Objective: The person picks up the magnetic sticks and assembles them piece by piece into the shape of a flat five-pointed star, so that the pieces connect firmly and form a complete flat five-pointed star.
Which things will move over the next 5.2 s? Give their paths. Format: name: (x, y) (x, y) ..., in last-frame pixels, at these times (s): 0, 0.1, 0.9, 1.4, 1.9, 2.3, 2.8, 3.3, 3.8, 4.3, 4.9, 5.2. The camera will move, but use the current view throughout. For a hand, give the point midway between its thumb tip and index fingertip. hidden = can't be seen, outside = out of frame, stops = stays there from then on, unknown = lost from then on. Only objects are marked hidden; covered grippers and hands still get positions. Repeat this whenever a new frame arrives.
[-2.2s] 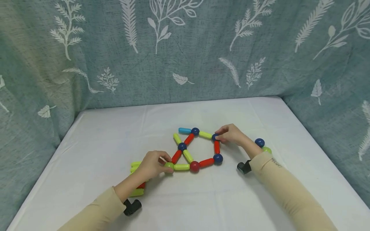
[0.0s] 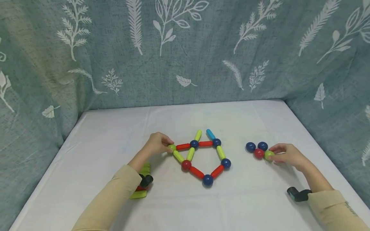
green magnetic ball: (269, 155) (269, 155) (229, 130) (209, 122) (204, 127) (203, 128) (203, 129) (203, 129) (203, 129) (187, 131) (169, 142) (168, 142)
left hand: (166, 147) (166, 147) (166, 147) (166, 147) (166, 147) (166, 147) (166, 146) (166, 146) (166, 146) (164, 162) (174, 180) (175, 180)
right hand: (258, 153) (258, 153) (220, 129) (201, 122) (196, 126) (195, 127) (202, 127) (217, 154) (216, 160) (215, 148) (205, 134) (204, 133)

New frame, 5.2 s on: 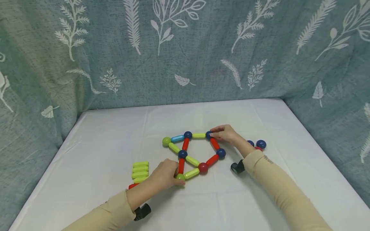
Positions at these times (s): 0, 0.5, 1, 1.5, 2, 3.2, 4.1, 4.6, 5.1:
lime green magnetic stick: (140, 164) (140, 164) (140, 164) (141, 164) (145, 151) (194, 127) stops
left hand: (174, 179) (173, 177) (139, 158) (134, 162) (138, 149) (184, 128) (169, 132) (163, 138) (162, 138)
right hand: (203, 132) (203, 133) (204, 132) (204, 132) (204, 132) (203, 132) (204, 132) (204, 131) (208, 140)

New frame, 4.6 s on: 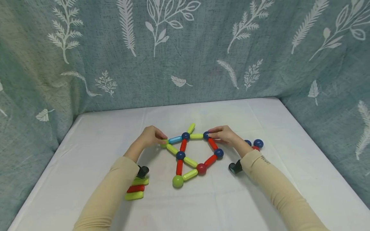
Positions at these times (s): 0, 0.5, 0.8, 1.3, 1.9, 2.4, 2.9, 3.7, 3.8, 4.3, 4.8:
green magnetic ball: (164, 143) (164, 143) (164, 143) (163, 151) (173, 171) (176, 174) stops
lime green magnetic stick: (191, 128) (191, 128) (191, 128) (186, 130) (175, 140) (174, 142) stops
lime green magnetic stick: (137, 172) (137, 172) (137, 172) (137, 172) (137, 172) (137, 172) (137, 172) (138, 172) (138, 170) (164, 135) (180, 134)
left hand: (160, 140) (160, 140) (160, 140) (159, 147) (168, 169) (172, 172) (148, 164) (129, 171) (129, 168) (153, 135) (169, 132)
right hand: (201, 132) (205, 140) (209, 149) (210, 144) (205, 132) stops

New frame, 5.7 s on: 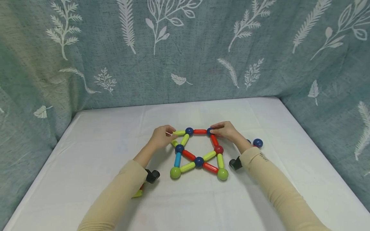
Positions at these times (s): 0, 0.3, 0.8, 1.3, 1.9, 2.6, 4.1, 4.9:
green magnetic ball: (175, 173) (175, 173) (175, 173) (166, 160) (166, 146) stops
lime green magnetic stick: (175, 143) (175, 143) (175, 143) (180, 134) (193, 132) stops
lime green magnetic stick: (179, 133) (179, 133) (179, 133) (189, 129) (203, 131) stops
blue magnetic ball: (258, 143) (258, 143) (258, 143) (258, 143) (258, 143) (258, 143) (240, 127) (203, 122)
left hand: (170, 133) (172, 153) (171, 170) (163, 158) (161, 144) stops
right hand: (203, 129) (203, 129) (202, 129) (210, 138) (215, 155) (223, 149) (231, 124) (195, 120)

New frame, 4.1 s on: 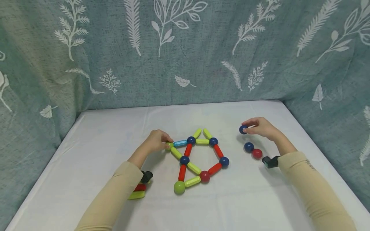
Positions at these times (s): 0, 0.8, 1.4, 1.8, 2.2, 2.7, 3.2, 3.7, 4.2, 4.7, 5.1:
green magnetic ball: (169, 146) (169, 146) (170, 146) (170, 146) (169, 147) (166, 165) (175, 176) (179, 178) stops
lime green magnetic stick: (197, 133) (197, 133) (197, 133) (197, 133) (197, 133) (183, 138) (176, 145) (173, 146) stops
lime green magnetic stick: (207, 133) (207, 133) (207, 133) (207, 133) (207, 133) (192, 134) (181, 136) stops
blue magnetic ball: (243, 130) (206, 124) (202, 125) (202, 126) (202, 126) (183, 130) (171, 136) (167, 139) stops
lime green magnetic stick: (138, 176) (138, 176) (138, 176) (138, 176) (138, 176) (138, 176) (138, 176) (138, 176) (138, 176) (140, 176) (143, 165)
left hand: (165, 144) (164, 144) (165, 143) (164, 144) (164, 145) (162, 163) (170, 175) (173, 178) (140, 169) (134, 174) (137, 163)
right hand: (234, 127) (198, 122) (194, 124) (206, 131) (214, 157) (212, 144) (206, 135) (203, 133) stops

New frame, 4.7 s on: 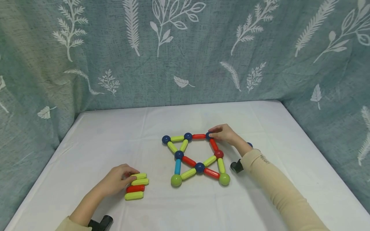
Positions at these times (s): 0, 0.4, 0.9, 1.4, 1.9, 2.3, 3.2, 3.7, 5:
green magnetic ball: (176, 180) (176, 180) (176, 180) (176, 180) (176, 180) (176, 180) (176, 180) (176, 180) (206, 181)
lime green magnetic stick: (172, 147) (172, 147) (172, 147) (172, 147) (172, 147) (172, 147) (172, 147) (172, 147) (173, 165)
lime green magnetic stick: (177, 139) (177, 139) (177, 139) (177, 139) (177, 139) (177, 139) (177, 139) (177, 139) (167, 155)
blue magnetic ball: (166, 139) (166, 139) (166, 139) (166, 139) (166, 139) (166, 139) (166, 139) (167, 139) (160, 165)
lime green magnetic stick: (139, 176) (142, 165) (174, 131) (192, 127) (193, 128) (193, 129) (193, 129) (193, 129) (170, 138)
left hand: (133, 175) (136, 164) (166, 131) (185, 127) (185, 130) (177, 128) (160, 137) (161, 137) (155, 164)
right hand: (202, 133) (201, 133) (202, 133) (202, 133) (201, 133) (202, 133) (202, 132) (211, 159) (216, 143)

